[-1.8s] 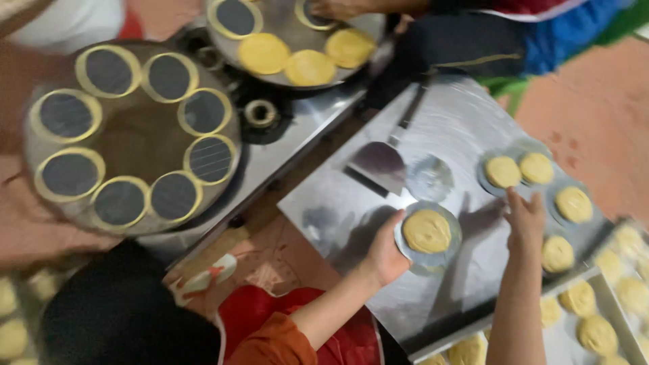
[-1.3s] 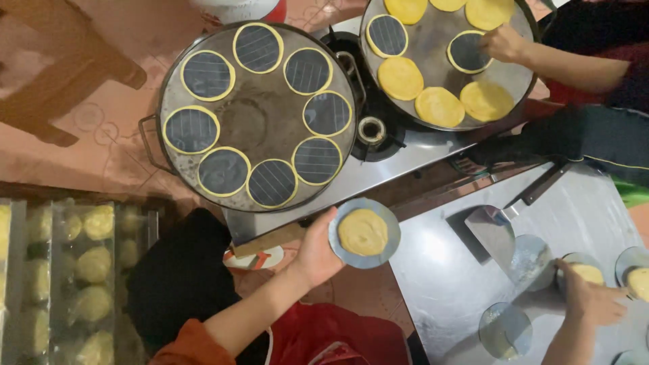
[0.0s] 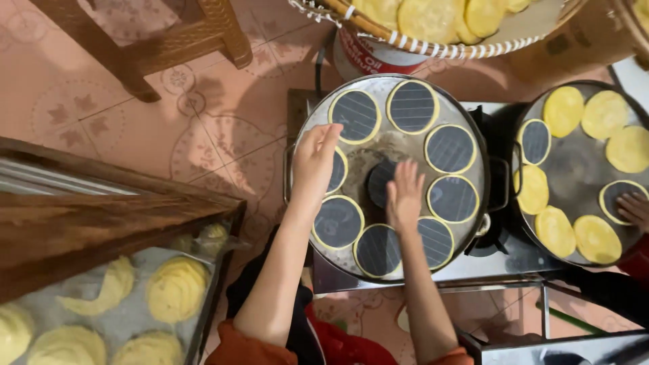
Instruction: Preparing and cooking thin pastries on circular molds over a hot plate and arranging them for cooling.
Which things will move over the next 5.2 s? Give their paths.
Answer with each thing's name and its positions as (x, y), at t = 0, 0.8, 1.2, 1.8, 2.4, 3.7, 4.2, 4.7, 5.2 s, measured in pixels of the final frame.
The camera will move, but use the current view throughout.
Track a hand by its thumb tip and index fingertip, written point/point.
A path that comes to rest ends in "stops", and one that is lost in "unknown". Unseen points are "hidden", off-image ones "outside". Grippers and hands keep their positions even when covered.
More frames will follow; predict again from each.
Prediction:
metal spatula with long wooden handle: hidden hidden hidden hidden hidden outside outside (464, 322) (454, 295)
left hand: (334, 128)/(336, 130) (350, 127)/(351, 128) (354, 133)/(355, 133) (379, 146)/(380, 144) (367, 145)/(368, 145) unknown
right hand: (387, 183)/(398, 163) (375, 171)/(389, 149) (372, 170)/(390, 149) (372, 186)/(383, 165) (379, 190)/(378, 170) outside outside (442, 341)/(450, 320) (430, 306)/(436, 288)

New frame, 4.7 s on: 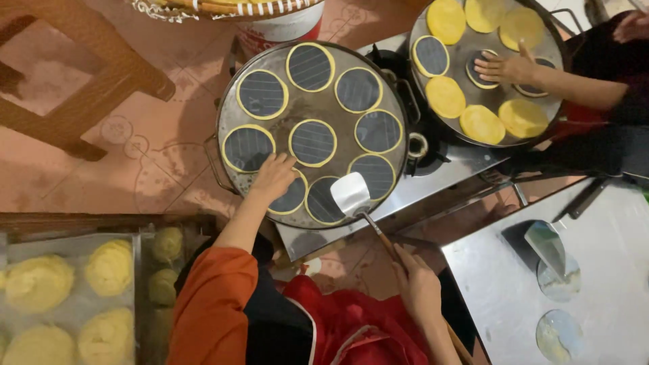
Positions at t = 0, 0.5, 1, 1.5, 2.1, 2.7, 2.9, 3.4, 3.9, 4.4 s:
metal spatula with long wooden handle: (379, 233) (372, 222) (370, 220) (371, 215) (369, 214) (363, 217) (361, 219) (369, 218) (589, 345) (430, 277)
round translucent plastic disc: (286, 193) (286, 193) (286, 193) (286, 193) (286, 193) (287, 202) (287, 203) (404, 249) (535, 301) (535, 301)
left hand: (290, 178)/(296, 177) (290, 187)/(297, 177) (293, 184)/(292, 183) (288, 182)/(289, 183) (289, 186)/(290, 182) (287, 182)/(288, 182) (285, 182)/(284, 182) (308, 225)/(304, 227) (352, 222)/(352, 220) (335, 226)/(335, 215)
right hand: (396, 264)/(399, 244) (380, 239)/(381, 223) (373, 231)/(372, 214) (374, 227)/(374, 210) (373, 227)/(374, 211) (364, 223)/(361, 210) (362, 224)/(359, 210) (374, 236)/(361, 241) (552, 339)/(559, 338) (432, 300)/(443, 283)

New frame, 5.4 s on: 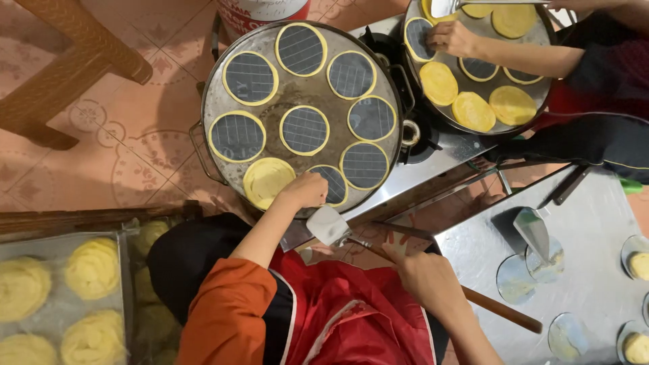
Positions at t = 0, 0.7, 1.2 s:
metal spatula with long wooden handle: (406, 260) (397, 259) (390, 254)
right hand: (409, 266)/(386, 240) (384, 258)/(371, 233) (374, 245)/(374, 240)

